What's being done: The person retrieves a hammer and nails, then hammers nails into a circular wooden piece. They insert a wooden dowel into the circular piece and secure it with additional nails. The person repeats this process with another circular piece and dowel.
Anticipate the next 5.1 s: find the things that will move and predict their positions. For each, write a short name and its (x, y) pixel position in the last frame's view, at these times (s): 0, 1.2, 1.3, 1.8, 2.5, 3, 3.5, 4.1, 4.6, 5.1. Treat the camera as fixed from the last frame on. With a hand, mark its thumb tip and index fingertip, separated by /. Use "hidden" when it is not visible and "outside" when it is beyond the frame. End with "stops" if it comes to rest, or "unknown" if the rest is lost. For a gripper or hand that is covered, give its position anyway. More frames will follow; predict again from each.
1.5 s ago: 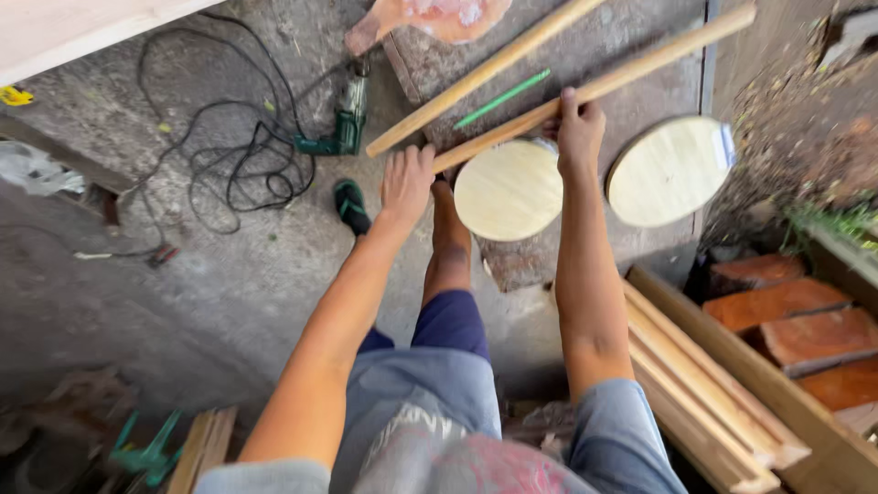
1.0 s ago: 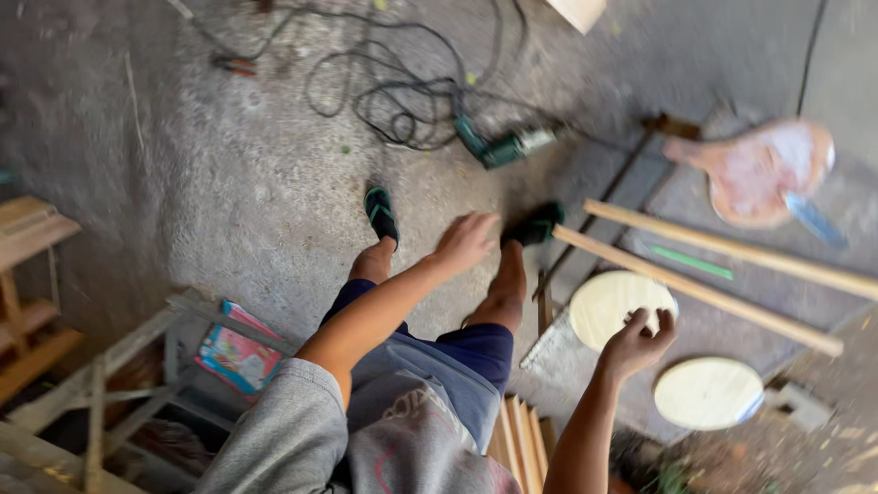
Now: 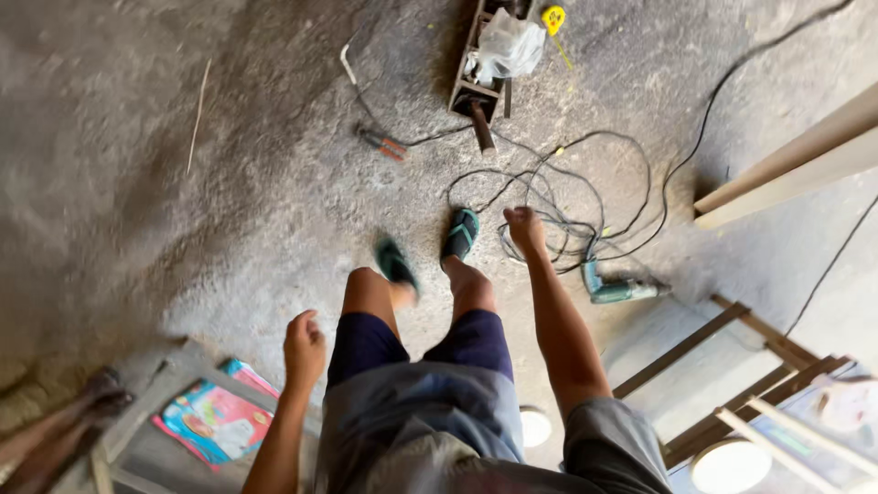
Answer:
claw hammer with wooden handle: (481, 126) (528, 166) (527, 170) (517, 170) stops
left hand: (313, 325)/(311, 308) (459, 95)/(456, 102) (462, 95)/(459, 101) (478, 94)/(474, 97) (466, 88)/(457, 96) (458, 90)/(457, 92) (452, 89)/(453, 88) (466, 99)/(463, 102) (476, 87)/(477, 91) (474, 88)/(475, 93)

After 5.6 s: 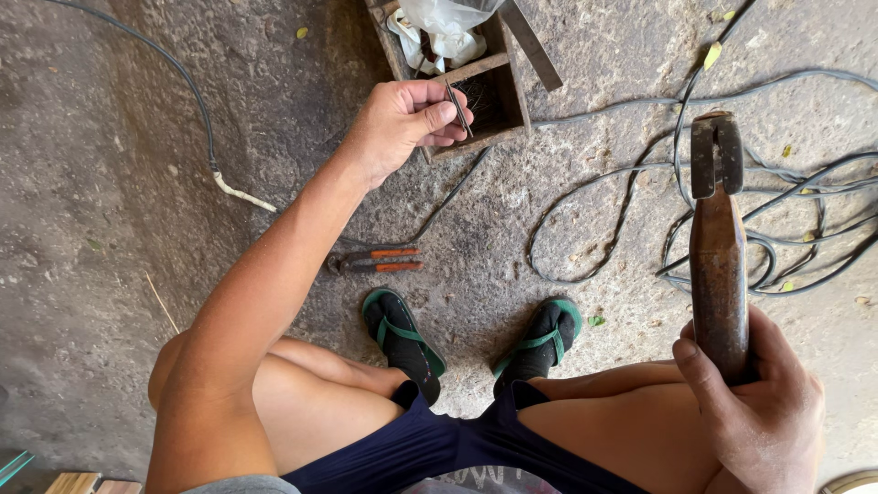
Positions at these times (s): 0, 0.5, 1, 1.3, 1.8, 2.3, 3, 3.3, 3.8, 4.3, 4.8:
claw hammer with wooden handle: (719, 250) (713, 248) (709, 246) (711, 247) (719, 251) (715, 253) (728, 262) (725, 259) (722, 255) (734, 263) (745, 272)
left hand: (452, 104)/(466, 107) (448, 105)/(460, 105) (449, 113)/(450, 110) (465, 103)/(452, 122) (437, 135)/(433, 144) (447, 121)/(441, 125) (443, 111)/(442, 125) (447, 115)/(434, 127) (440, 106)/(443, 116) (452, 105)/(448, 111) (450, 102)/(453, 111)
right hand: (685, 344)/(710, 312) (679, 342)/(707, 307) (676, 342)/(704, 310) (679, 340)/(710, 302) (686, 347)/(720, 307) (687, 347)/(723, 308) (692, 352)/(725, 319) (692, 348)/(722, 313) (684, 346)/(713, 315) (694, 354)/(721, 327) (699, 366)/(723, 345)

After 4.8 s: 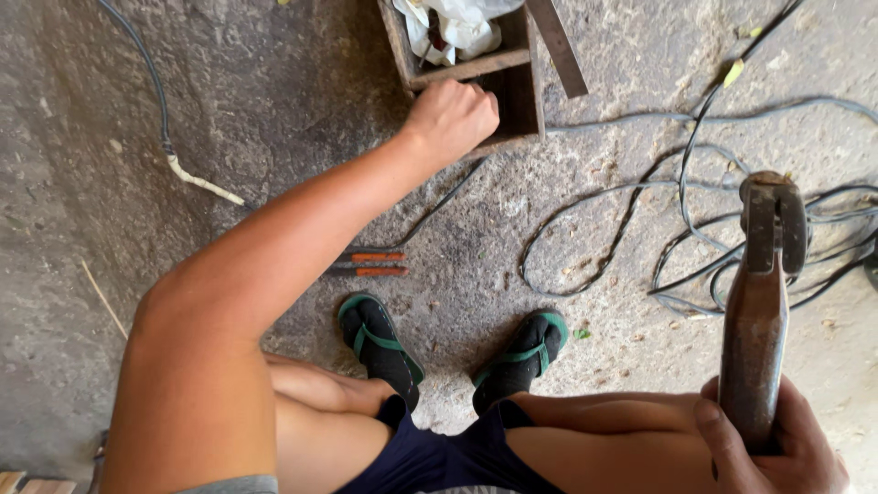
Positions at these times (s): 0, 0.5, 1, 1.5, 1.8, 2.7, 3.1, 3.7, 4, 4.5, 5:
claw hammer with wooden handle: (757, 313) (797, 349) (772, 359) (758, 370) (754, 367) (773, 460) outside outside outside outside outside
small metal nails: hidden hidden hidden (488, 128) (487, 109) hidden hidden hidden hidden hidden hidden
left hand: (453, 99)/(455, 110) (466, 93)/(460, 113) (480, 108)/(470, 119) (471, 124)/(471, 122) (483, 116)/(482, 120) (541, 131)/(540, 146) outside/(838, 452) outside outside outside outside
right hand: (705, 408)/(729, 386) (720, 425)/(749, 425) (707, 435)/(727, 425) (700, 440)/(727, 424) (696, 436)/(722, 426) outside outside outside outside outside outside

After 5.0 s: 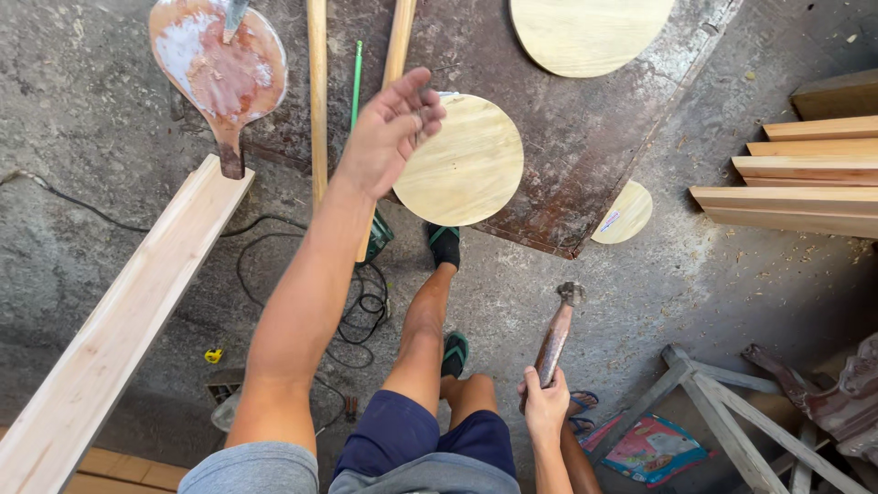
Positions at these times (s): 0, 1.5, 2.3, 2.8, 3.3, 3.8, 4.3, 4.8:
claw hammer with wooden handle: (553, 343) (613, 371) (623, 360) (612, 339) (612, 342) (605, 335) (571, 277) (561, 285)
round wooden disc with label: (457, 159) (507, 197) (536, 230) (532, 225) (530, 226) (529, 227) (528, 223) (525, 221)
left hand: (419, 122)/(427, 76) (489, 250)/(472, 248) (527, 239)/(526, 231) (524, 212)/(517, 208) (527, 212)/(521, 207) (527, 216)/(526, 212) stops
right hand: (530, 366)/(533, 372) (587, 397)/(590, 400) (598, 386)/(599, 386) (587, 376)/(591, 372) (585, 376)/(589, 373) (578, 372)/(584, 357) (560, 321)/(576, 307) (546, 312)/(565, 297)

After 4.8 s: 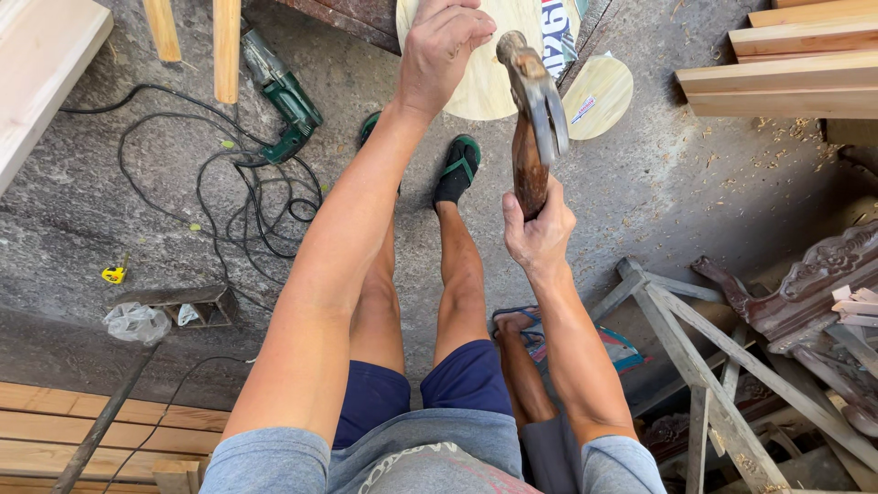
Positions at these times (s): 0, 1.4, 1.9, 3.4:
claw hammer with wooden handle: (531, 144) (536, 130) (609, 253) (602, 225)
round wooden disc with label: (486, 41) (485, 42) outside (498, 64)
left hand: (484, 34)/(483, 30) (495, 81)/outside (426, 29)/outside (439, 130)/(464, 101)
right hand: (508, 183)/(535, 161) (515, 184)/(536, 173) (571, 281)/(570, 279) (563, 265)/(585, 249)

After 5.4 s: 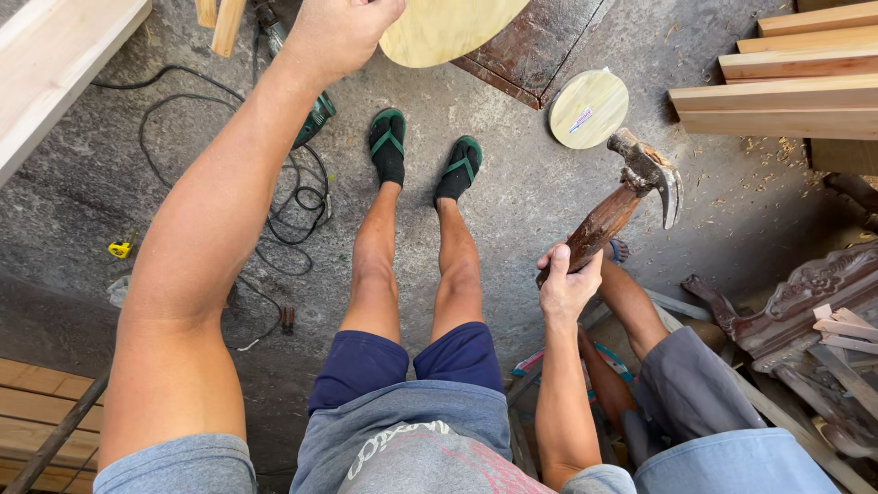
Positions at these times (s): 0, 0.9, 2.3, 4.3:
long wooden dowel: (229, 25) (229, 25) (229, 25) (592, 78)
claw hammer with wooden handle: (606, 217) outside outside outside
right hand: (562, 243)/(570, 237) (580, 41)/(616, 1) (483, 146)/(476, 120) outside

